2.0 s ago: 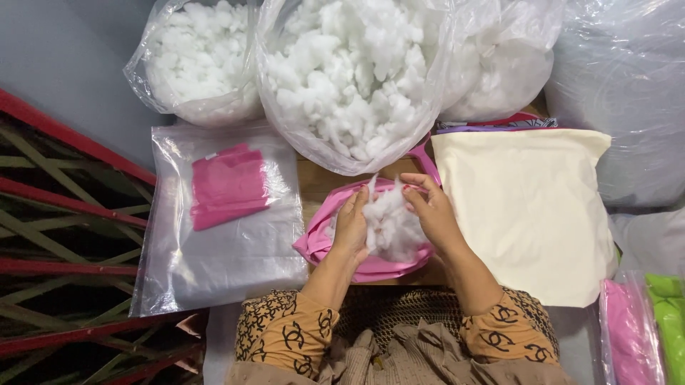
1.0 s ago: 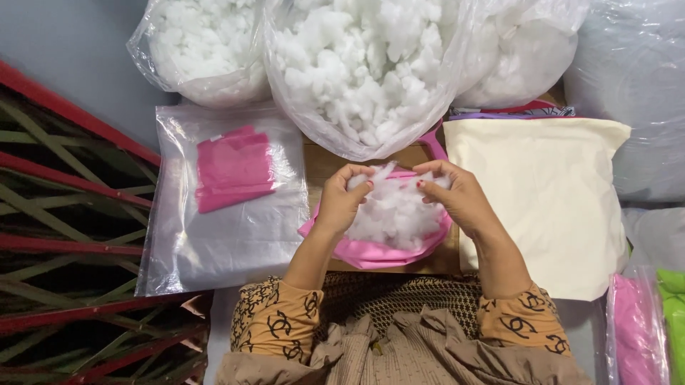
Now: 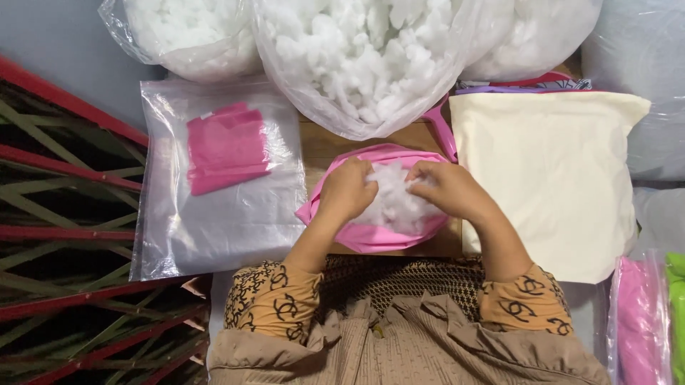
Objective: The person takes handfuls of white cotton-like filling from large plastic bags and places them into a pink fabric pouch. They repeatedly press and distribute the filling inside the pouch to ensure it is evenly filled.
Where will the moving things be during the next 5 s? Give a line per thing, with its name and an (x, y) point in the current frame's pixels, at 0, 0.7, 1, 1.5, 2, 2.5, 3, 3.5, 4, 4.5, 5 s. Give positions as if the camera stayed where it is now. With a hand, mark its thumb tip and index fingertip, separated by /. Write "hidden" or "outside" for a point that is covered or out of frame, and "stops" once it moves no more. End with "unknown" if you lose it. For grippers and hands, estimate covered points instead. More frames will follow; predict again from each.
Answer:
clump of white filling: (392, 196) (398, 198) (401, 203) (406, 194) (400, 193) (393, 193) (390, 196) (378, 207) stops
left hand: (371, 186)/(371, 179) (405, 202)/(399, 171) (408, 183)/(407, 174) (393, 201)/(392, 191) (392, 182)/(396, 175) (385, 190)/(383, 176) (368, 193)/(370, 171) (379, 228)/(371, 218) (371, 224)/(373, 190) (362, 223)/(365, 186) (381, 209)/(374, 178)
right hand: (411, 190)/(406, 179) (413, 181)/(408, 158) (414, 179)/(398, 160) (432, 185)/(427, 175) (394, 210)/(397, 171) (381, 209)/(388, 161) (417, 201)/(411, 171) (389, 223)/(387, 190) (395, 235)/(377, 191) (388, 229)/(378, 180) (417, 189)/(414, 162)

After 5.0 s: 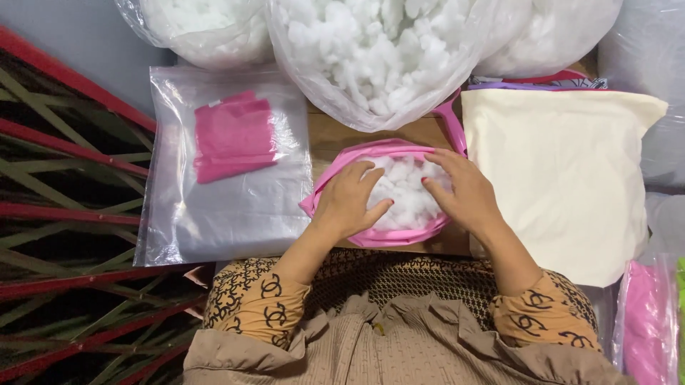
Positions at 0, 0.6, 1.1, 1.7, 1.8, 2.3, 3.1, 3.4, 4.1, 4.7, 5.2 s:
clump of white filling: hidden hidden hidden hidden hidden hidden (434, 76) (404, 146) (401, 174) (388, 176) (386, 168)
left hand: (388, 203)/(382, 171) (386, 204)/(385, 170) (376, 210)/(377, 175) (361, 202)/(369, 171) (370, 201)/(375, 169) (383, 175)/(383, 151) (401, 97)/(390, 60) (380, 129)/(390, 124) (397, 144)/(400, 158) (363, 167)/(364, 147) (383, 184)/(382, 142)
right hand: (425, 183)/(423, 156) (389, 200)/(389, 167) (390, 197)/(380, 172) (384, 203)/(382, 167) (378, 213)/(378, 175) (405, 163)/(406, 138) (458, 77)/(463, 56) (422, 159)/(422, 142) (402, 170)/(406, 138) (420, 163)/(416, 146) (390, 174)/(389, 150)

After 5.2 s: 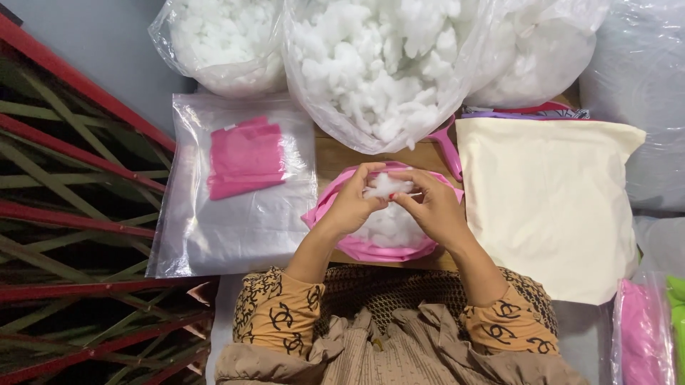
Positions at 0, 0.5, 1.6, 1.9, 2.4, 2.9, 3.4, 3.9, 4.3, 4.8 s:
clump of white filling: (387, 188) (394, 189) (391, 192) (399, 197) (405, 198) (409, 194) (402, 190) (402, 196) (389, 206) hidden
left hand: (385, 203)/(384, 165) (393, 194)/(389, 180) (371, 187)/(372, 178) (376, 192)/(379, 182) (385, 197)/(392, 170) (378, 194)/(382, 171) (393, 201)/(393, 155) (366, 188)/(385, 177) (388, 229)/(388, 198) (382, 226)/(380, 201)
right hand: (391, 194)/(390, 172) (407, 185)/(406, 183) (413, 189)/(408, 174) (429, 193)/(419, 178) (437, 199)/(419, 174) (435, 186)/(429, 161) (399, 195)/(398, 166) (428, 191)/(424, 180) (389, 230)/(391, 195) (385, 228)/(382, 195)

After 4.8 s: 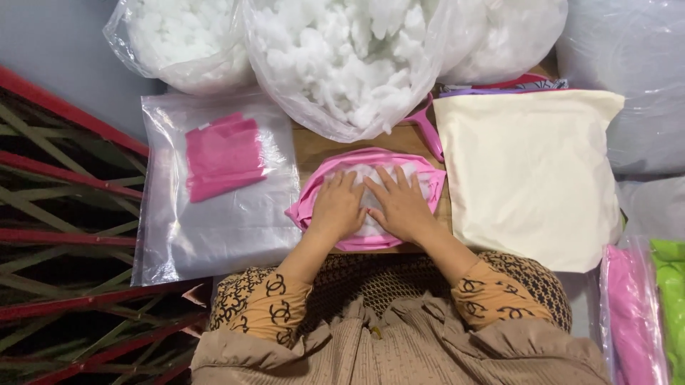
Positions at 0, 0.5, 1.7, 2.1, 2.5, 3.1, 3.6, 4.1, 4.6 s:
pink fabric pouch: (368, 200) (366, 201) (367, 200) (365, 199) (370, 196) (373, 194) (370, 196) (371, 195) (375, 179)
left hand: (366, 211)/(363, 186) (411, 225)/(412, 193) (292, 198)/(291, 199) (376, 213)/(379, 199) (392, 210)/(394, 195) (330, 215)/(344, 192) (359, 219)/(357, 187) (317, 214)/(307, 207) (294, 195)/(285, 196)
right hand: (369, 213)/(364, 181) (430, 179)/(430, 161) (329, 219)/(319, 197) (432, 176)/(442, 157) (431, 172)/(437, 158) (398, 201)/(386, 174) (383, 215)/(371, 187) (424, 181)/(434, 161) (445, 160)/(451, 147)

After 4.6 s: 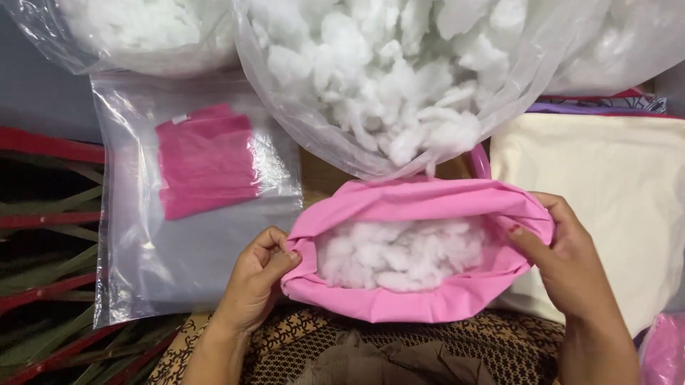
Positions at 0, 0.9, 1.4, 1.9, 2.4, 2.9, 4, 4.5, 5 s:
pink fabric pouch: (412, 251) (387, 266) (387, 256) (387, 280) stops
clump of white filling: hidden hidden hidden hidden hidden hidden (402, 91) (400, 118) (419, 115)
left hand: (300, 256)/(287, 255) (298, 267)/(304, 258) (353, 262)/(353, 223) (353, 247)/(365, 221) (367, 259)/(361, 236) (374, 249)/(372, 214) (366, 98)/(374, 74) (359, 170)/(360, 155) (376, 136)/(383, 123)
right hand: (507, 228)/(514, 203) (491, 244)/(481, 214) (415, 262)/(412, 220) (378, 273)/(380, 220) (402, 251)/(398, 220) (394, 241)/(391, 206) (440, 84)/(438, 59) (399, 162)/(414, 106) (451, 119)/(466, 98)

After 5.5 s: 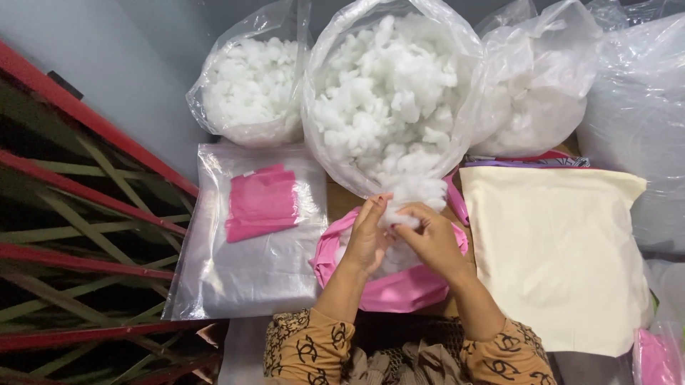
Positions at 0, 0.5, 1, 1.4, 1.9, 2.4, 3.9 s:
clump of white filling: (409, 190) (394, 200) (406, 155) (441, 160) (413, 208) (410, 219) (390, 238)
left hand: (383, 198)/(390, 195) (370, 198)/(367, 198) (383, 163)/(380, 155) (386, 165)/(387, 145) (409, 210)/(411, 209) (406, 240)/(404, 201) (388, 237)/(388, 204)
right hand: (392, 228)/(391, 218) (391, 232)/(388, 224) (429, 155)/(432, 152) (470, 156)/(470, 155) (426, 204)/(426, 207) (418, 215)/(420, 215) (414, 234)/(410, 216)

